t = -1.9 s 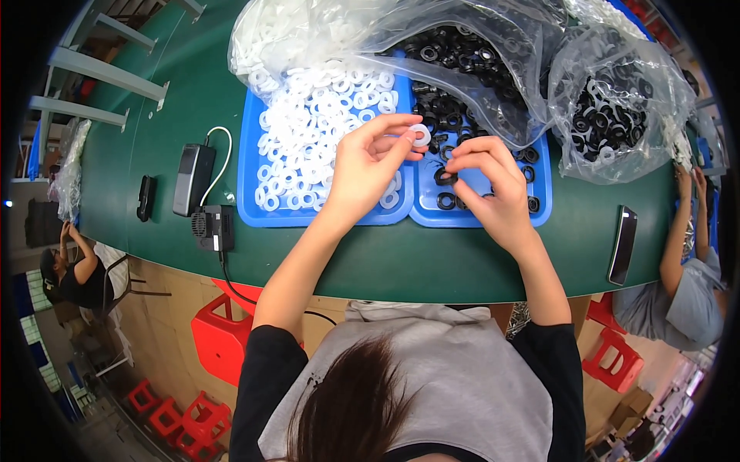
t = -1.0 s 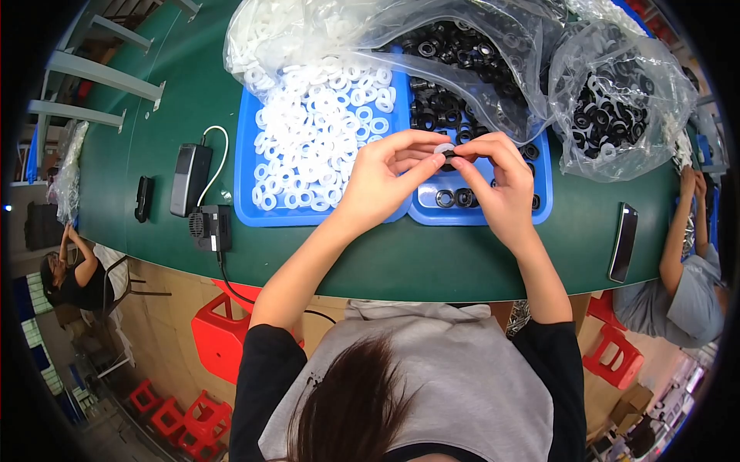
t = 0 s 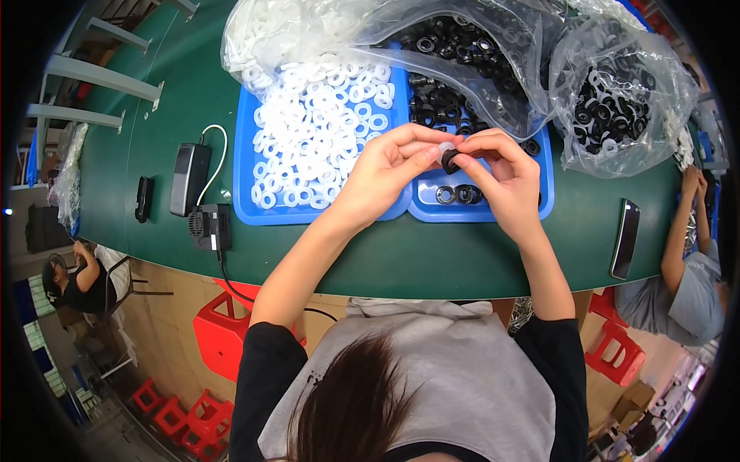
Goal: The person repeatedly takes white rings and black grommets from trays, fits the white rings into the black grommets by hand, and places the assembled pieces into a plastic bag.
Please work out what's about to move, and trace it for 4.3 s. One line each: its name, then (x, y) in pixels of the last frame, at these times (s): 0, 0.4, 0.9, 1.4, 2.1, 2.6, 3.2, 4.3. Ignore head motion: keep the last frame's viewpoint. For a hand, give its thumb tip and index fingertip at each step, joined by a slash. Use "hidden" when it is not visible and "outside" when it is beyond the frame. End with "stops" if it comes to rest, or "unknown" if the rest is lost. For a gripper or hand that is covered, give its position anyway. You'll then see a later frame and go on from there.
white plastic ring: (446, 149) (445, 150) (446, 151) (543, 101) hidden hidden hidden hidden
black grommet: (451, 161) (446, 156) (446, 156) (541, 105) hidden hidden hidden hidden
white plastic ring: hidden hidden hidden hidden hidden hidden (383, 123) (440, 151)
black grommet: hidden hidden hidden hidden (450, 147) (477, 144) (480, 141) (449, 155)
left hand: (437, 147)/(452, 137) (445, 165)/(454, 139) (444, 165)/(447, 134) (421, 146)/(420, 124) (369, 140)/(375, 127) (381, 147)/(377, 127) (381, 139)/(378, 116) (442, 164)/(443, 140)
right hand: (457, 163)/(457, 149) (456, 162)/(457, 149) (454, 161)/(457, 144) (546, 117)/(556, 106) (459, 165)/(457, 152) (485, 152)/(483, 145) (499, 142)/(485, 135) (449, 172)/(456, 144)

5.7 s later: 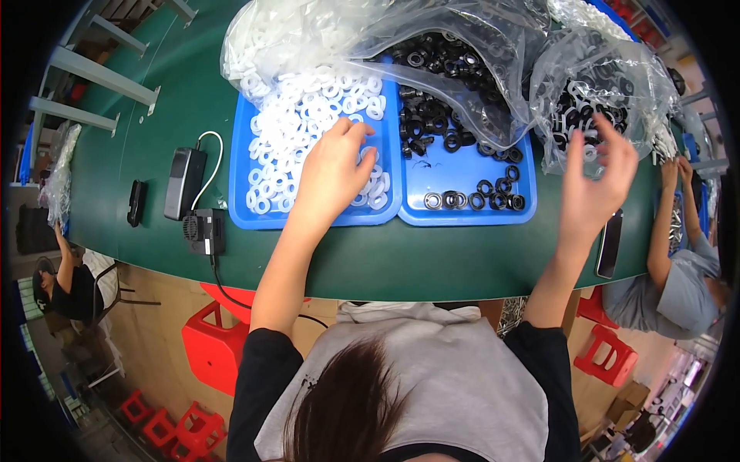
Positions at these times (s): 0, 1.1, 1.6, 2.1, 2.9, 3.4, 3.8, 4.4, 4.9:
white plastic ring: hidden (375, 139) (414, 149) (431, 172) (435, 168) hidden hidden hidden hidden
black grommet: hidden (444, 184) (451, 166) (438, 175) (436, 171) hidden hidden hidden hidden
white plastic ring: hidden hidden hidden hidden hidden hidden hidden (368, 172) (400, 144)
black grommet: (432, 201) (432, 201) (432, 201) (432, 201) (432, 201) (432, 201) (434, 199) (434, 181) (436, 175)
left hand: (369, 152)/(367, 135) (377, 142)/(375, 127) (407, 146)/(412, 137) (423, 164)/(427, 162) (428, 182)/(427, 164) (387, 167)/(385, 154) (381, 193)/(380, 169) (373, 172)/(370, 164) (403, 146)/(403, 138)
right hand: (571, 136)/(587, 115) (449, 187)/(446, 172) (453, 168)/(450, 155) (440, 175)/(439, 160) (439, 175)/(440, 162) (596, 129)/(609, 110) (436, 207)/(437, 186) (432, 191)/(428, 175) (446, 181)/(435, 172)

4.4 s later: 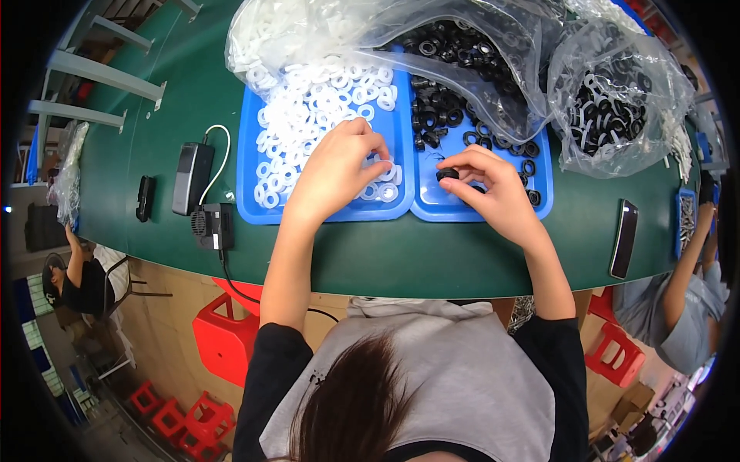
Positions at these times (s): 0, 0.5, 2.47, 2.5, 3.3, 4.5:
white plastic ring: (379, 165) (412, 137) (455, 166) (455, 167) (457, 166) hidden
left hand: (384, 166)/(382, 157) (416, 139)/(416, 131) (457, 174)/(453, 157) (456, 175)/(453, 157) (456, 177)/(454, 159) (396, 136)/(396, 123)
right hand: (445, 186)/(442, 169) (460, 176)/(449, 167) (453, 180)/(470, 164) (453, 180)/(471, 165) (455, 176)/(473, 163) (484, 156)/(483, 130)

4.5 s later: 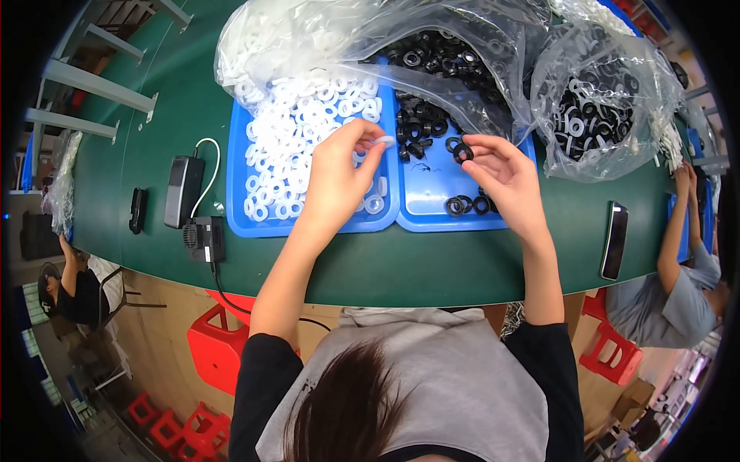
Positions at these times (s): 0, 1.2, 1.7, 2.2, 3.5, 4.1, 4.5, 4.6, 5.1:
white plastic ring: (385, 141) (420, 161) (421, 157) (427, 171) (451, 155) (592, 107) hidden hidden hidden
black grommet: (462, 154) (436, 170) (437, 167) (434, 172) (451, 160) (591, 112) hidden hidden hidden
left hand: (381, 147)/(380, 134) (407, 147)/(422, 146) (407, 149)/(425, 150) (411, 151)/(424, 157) (416, 160)/(411, 142) (363, 165)/(367, 150) (362, 159)/(361, 143) (362, 155)/(359, 143) (382, 142)/(385, 140)
right hand: (469, 165)/(468, 139) (439, 186)/(441, 177) (441, 177)/(446, 155) (435, 188)/(435, 173) (455, 166)/(464, 155) (573, 119)/(585, 103) (463, 205)/(468, 187) (459, 208)/(463, 191) (454, 210)/(452, 201)

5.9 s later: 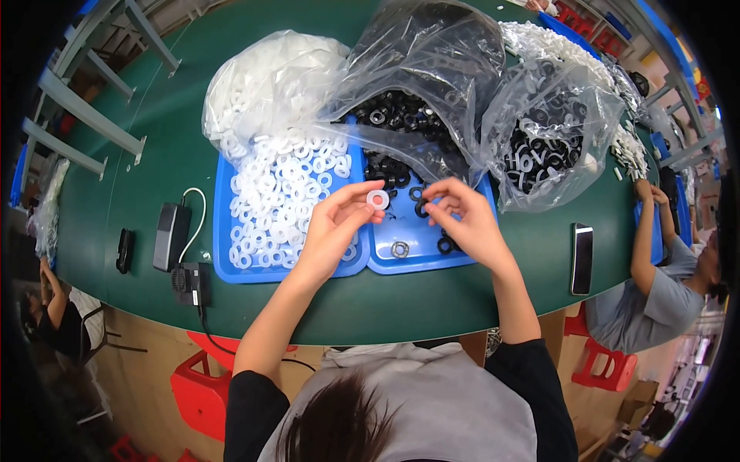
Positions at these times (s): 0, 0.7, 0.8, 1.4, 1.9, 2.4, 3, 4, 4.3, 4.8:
white plastic ring: (377, 200) (384, 196) (383, 197) (382, 211) (390, 210) (389, 213) (387, 211) (388, 213) (389, 213) (431, 192)
black grommet: (423, 208) (417, 200) (417, 198) (403, 210) (398, 213) (396, 215) (393, 217) (393, 218) (395, 217) (389, 216)
left hand: (372, 205)/(380, 185) (379, 208)/(378, 180) (379, 210)/(378, 182) (383, 216)/(378, 201) (386, 213)/(393, 200) (381, 212)/(391, 201) (387, 218)/(385, 200) (388, 221)/(390, 202) (391, 222)/(390, 196) (388, 219)/(380, 193)
right hand: (428, 210)/(426, 198) (424, 214)/(419, 196) (423, 214)/(420, 196) (403, 226)/(404, 206) (395, 228)/(396, 200) (396, 227)/(395, 200) (394, 232)/(394, 205) stops

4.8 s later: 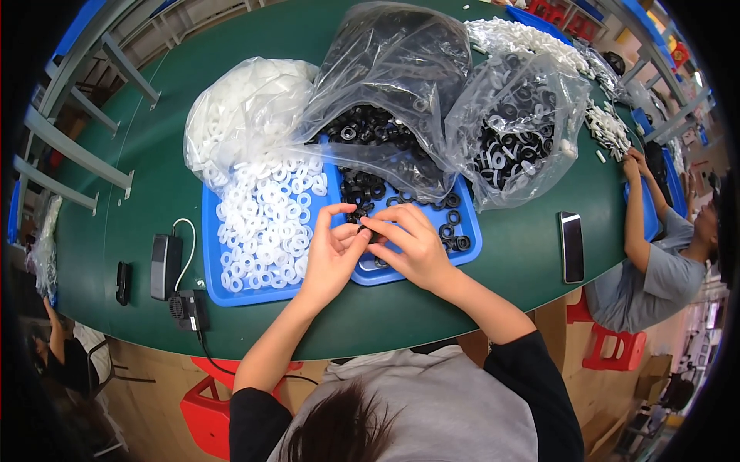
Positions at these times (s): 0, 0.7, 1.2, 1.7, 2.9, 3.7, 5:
white plastic ring: (405, 202) (464, 163) hidden hidden hidden hidden hidden
black grommet: (367, 230) (464, 166) hidden hidden hidden hidden hidden
white plastic ring: hidden hidden hidden hidden (349, 212) (346, 219) (368, 234)
black grommet: (380, 261) (380, 261) (380, 261) (370, 264) (391, 205) (386, 212) (373, 237)
left hand: (367, 233)/(357, 208) (334, 222)/(328, 218) (304, 228)/(299, 218) (300, 231)/(301, 223) (355, 226)/(350, 196) (358, 231)/(349, 206) (364, 232)/(371, 221)
right hand: (373, 245)/(368, 220) (454, 177)/(463, 170) (393, 248)/(390, 236) (384, 271)/(378, 264) (406, 201)/(398, 198) (398, 215)/(386, 195) (371, 246)/(372, 225)

